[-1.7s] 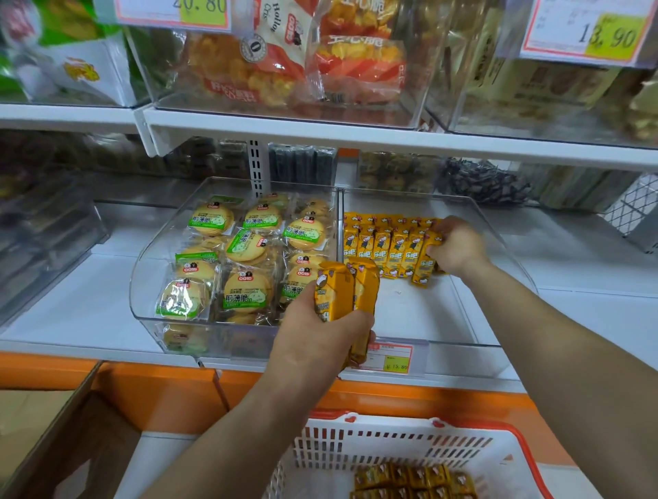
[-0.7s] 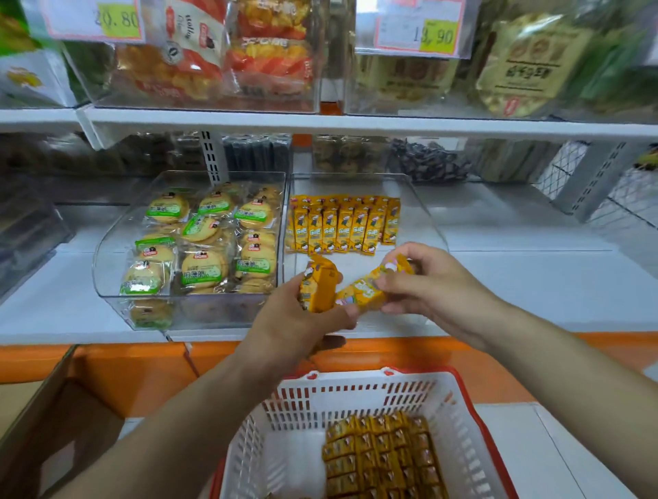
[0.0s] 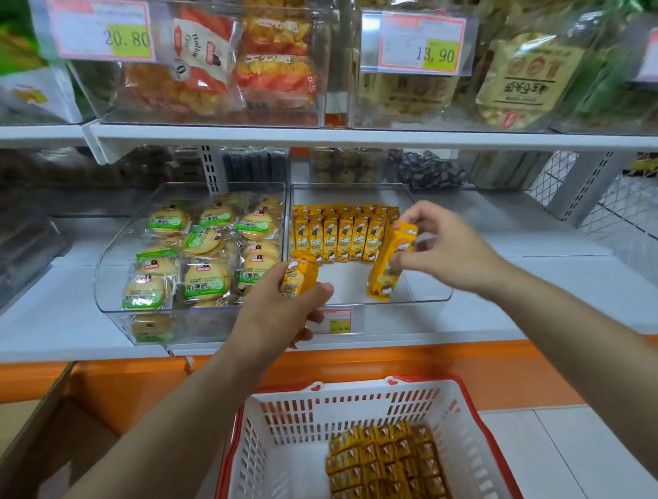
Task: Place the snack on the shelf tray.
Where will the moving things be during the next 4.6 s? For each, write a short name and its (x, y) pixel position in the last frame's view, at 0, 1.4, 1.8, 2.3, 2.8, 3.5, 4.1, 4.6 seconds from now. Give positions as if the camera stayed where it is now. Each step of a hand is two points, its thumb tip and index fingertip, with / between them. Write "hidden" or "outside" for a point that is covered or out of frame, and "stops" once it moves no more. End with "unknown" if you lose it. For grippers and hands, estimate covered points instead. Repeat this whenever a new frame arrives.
yellow snack packet: (392, 260) (385, 240) stops
yellow snack packet: (298, 282) (370, 299) (378, 282) (444, 263) (407, 227) (394, 246) (392, 240) (392, 240)
left hand: (328, 281)/(316, 281) (379, 317)/(362, 270) (390, 277)/(385, 259) (397, 235)/(392, 219) (383, 242)/(379, 218) (384, 241)/(378, 213) (392, 247)/(391, 210) (398, 240)/(391, 218)
right hand: (390, 264)/(399, 235) (375, 278)/(363, 262) (399, 292)/(405, 267) (448, 267)/(468, 237) (408, 229)/(408, 205) (398, 210)/(393, 202) (408, 261)/(420, 212) (406, 267)/(420, 222)

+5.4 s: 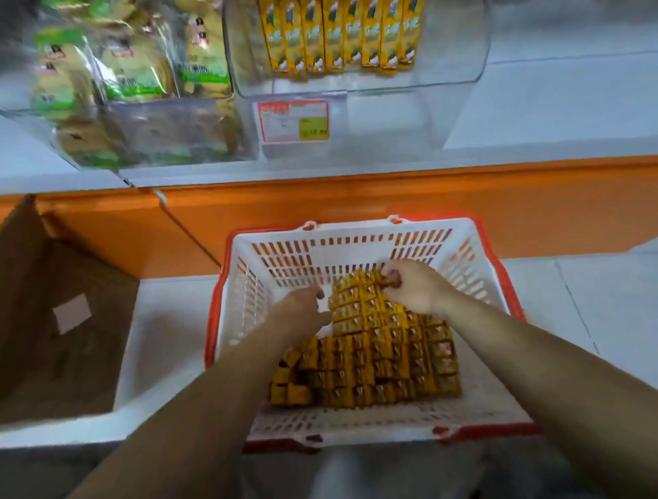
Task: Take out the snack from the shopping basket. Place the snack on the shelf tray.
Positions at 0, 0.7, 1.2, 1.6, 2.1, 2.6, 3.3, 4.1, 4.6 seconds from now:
yellow snack packet: hidden (368, 286) (361, 283) (361, 276) (377, 272) (370, 213) (344, 151) (279, 19) (274, 26)
yellow snack packet: hidden hidden hidden hidden hidden (331, 174) (260, 119) (126, 33) (137, 36)
yellow snack packet: hidden (349, 285) (346, 285) (350, 275) (360, 248) (305, 156) (219, 103) (97, 22) (116, 25)
yellow snack packet: hidden hidden hidden hidden hidden hidden hidden (63, 2) (78, 6)
left hand: (333, 312)/(322, 295) (347, 298)/(340, 282) (347, 297)/(342, 278) (350, 287)/(344, 273) (387, 283)/(359, 250) (357, 163)/(351, 168) (260, 80)/(284, 127) outside/(131, 32) outside/(145, 29)
right hand: (383, 292)/(382, 275) (369, 300)/(364, 272) (342, 296)/(354, 275) (343, 281)/(350, 270) (367, 256)/(366, 238) (411, 171)/(376, 143) (347, 175)/(364, 122) (278, 36)/outside (270, 35)/outside

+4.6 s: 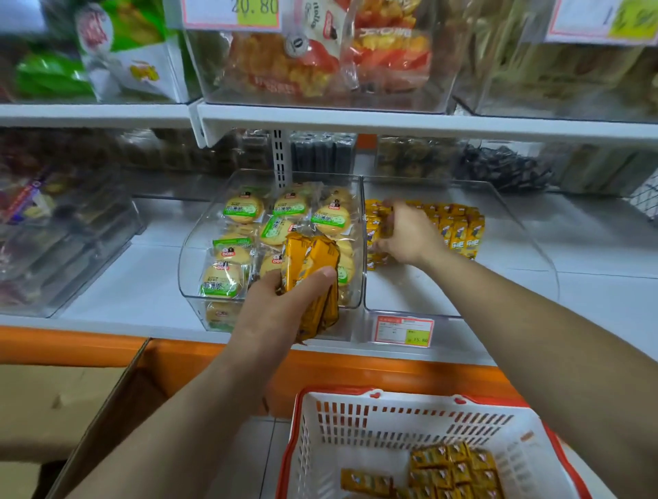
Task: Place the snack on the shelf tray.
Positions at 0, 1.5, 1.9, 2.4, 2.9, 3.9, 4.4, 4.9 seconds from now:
yellow snack packet: (325, 285) (445, 303) (426, 331) (404, 246) (381, 253) (385, 247) (392, 246) (392, 246)
yellow snack packet: (311, 276) (370, 311) (372, 304) (339, 277) (336, 277) (339, 277) (405, 312) (456, 341)
yellow snack packet: (294, 265) (345, 299) (347, 286) (315, 265) (310, 263) (314, 263) (377, 288) (377, 285)
left hand: (328, 269)/(320, 269) (385, 286)/(386, 305) (387, 280)/(379, 293) (356, 268)/(338, 260) (346, 275)/(328, 260) (349, 280)/(323, 258) (426, 332)/(388, 277) (439, 312)/(395, 291)
right hand: (373, 245)/(384, 207) (457, 305)/(477, 294) (417, 347)/(422, 272) (402, 254)/(417, 225) (383, 258)/(383, 232) (385, 246)/(390, 217) (422, 265)/(409, 253) (458, 345)/(475, 329)

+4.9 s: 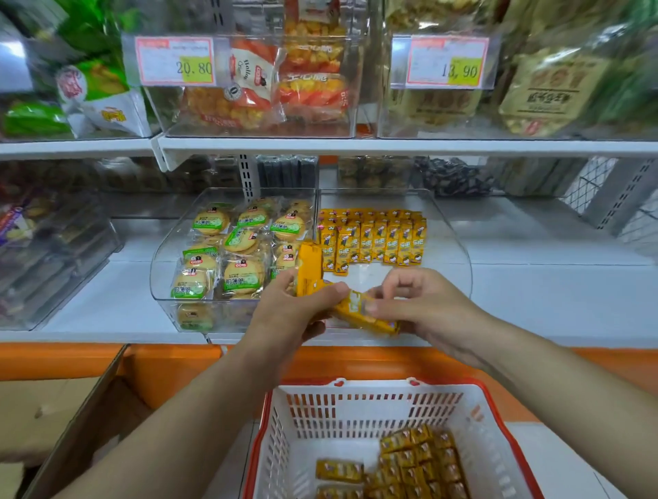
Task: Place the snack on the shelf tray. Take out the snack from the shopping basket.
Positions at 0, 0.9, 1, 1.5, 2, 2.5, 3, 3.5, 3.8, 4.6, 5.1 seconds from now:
yellow snack packet: (360, 310) (356, 249) stops
yellow snack packet: (309, 275) (295, 278) (296, 278) (299, 277) (350, 299) (348, 301) (369, 242) (368, 247) stops
left hand: (353, 291)/(329, 281) (303, 279)/(305, 276) (303, 280)/(305, 275) (309, 280)/(307, 275) (369, 320)/(357, 291) (355, 298)/(345, 283) (334, 274)/(316, 247) (343, 301)/(312, 265) (343, 301)/(317, 265) (344, 463)/(336, 448) (353, 489)/(340, 457)
right hand: (366, 314)/(383, 303) (354, 254)/(358, 230) (352, 252)/(354, 229) (357, 247)/(365, 223) (365, 283)/(362, 268) (366, 276)/(360, 259) (372, 236)/(375, 220) (368, 242)/(376, 226) (375, 246)/(387, 231) (405, 449)/(406, 444) (376, 491)/(373, 461)

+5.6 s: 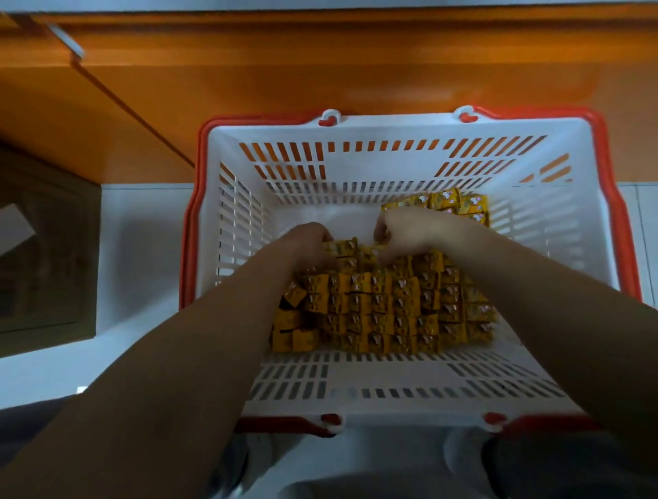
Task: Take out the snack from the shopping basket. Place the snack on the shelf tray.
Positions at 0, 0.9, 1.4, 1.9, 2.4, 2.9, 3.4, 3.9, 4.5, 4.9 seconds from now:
yellow snack packet: (370, 254) (412, 218) hidden hidden hidden hidden outside outside outside outside
yellow snack packet: hidden (410, 245) outside hidden hidden hidden hidden hidden hidden hidden
yellow snack packet: (347, 264) (344, 231) hidden hidden hidden hidden hidden hidden hidden hidden
yellow snack packet: (339, 248) (334, 203) hidden hidden hidden hidden hidden hidden hidden hidden
left hand: (341, 265)/(330, 246) (352, 217)/(327, 205) unknown
right hand: (374, 261)/(376, 240) (412, 239)/(416, 224) unknown

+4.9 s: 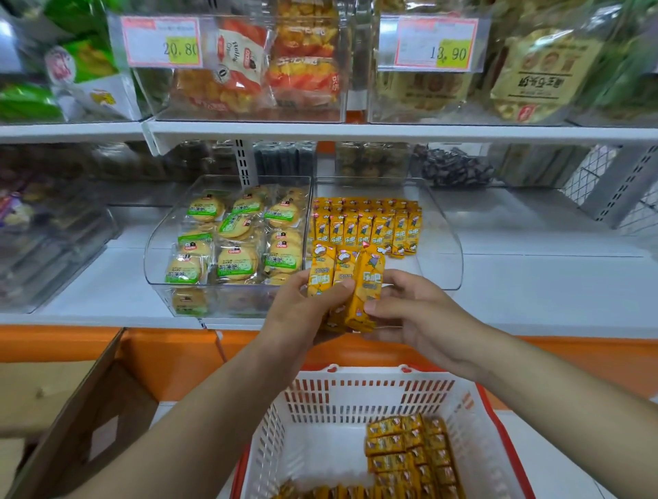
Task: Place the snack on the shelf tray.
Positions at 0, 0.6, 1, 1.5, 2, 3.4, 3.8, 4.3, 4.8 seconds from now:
yellow snack packet: (367, 290) (413, 247) (402, 207) (399, 216) (392, 238) stops
yellow snack packet: (344, 285) (316, 270) (312, 264) (327, 272) (331, 272) (378, 292) (417, 228) (415, 230) (413, 238)
yellow snack packet: (321, 277) (293, 261) (291, 254) (306, 260) (310, 261) (334, 263) (326, 261) (335, 257) (357, 263)
left hand: (352, 281)/(338, 275) (322, 267)/(304, 254) (317, 261)/(301, 249) (331, 269)/(317, 257) (333, 268)/(319, 255) (350, 274)/(351, 260) (338, 276)/(338, 263) (346, 273)/(341, 254) (360, 274)/(351, 259)
right hand: (361, 308)/(354, 283) (416, 248)/(419, 228) (407, 209)/(423, 200) (394, 228)/(403, 203) (392, 245)/(392, 245) (369, 298)/(365, 248) (414, 231)/(418, 201) (417, 228)/(411, 211) (406, 232)/(399, 217)

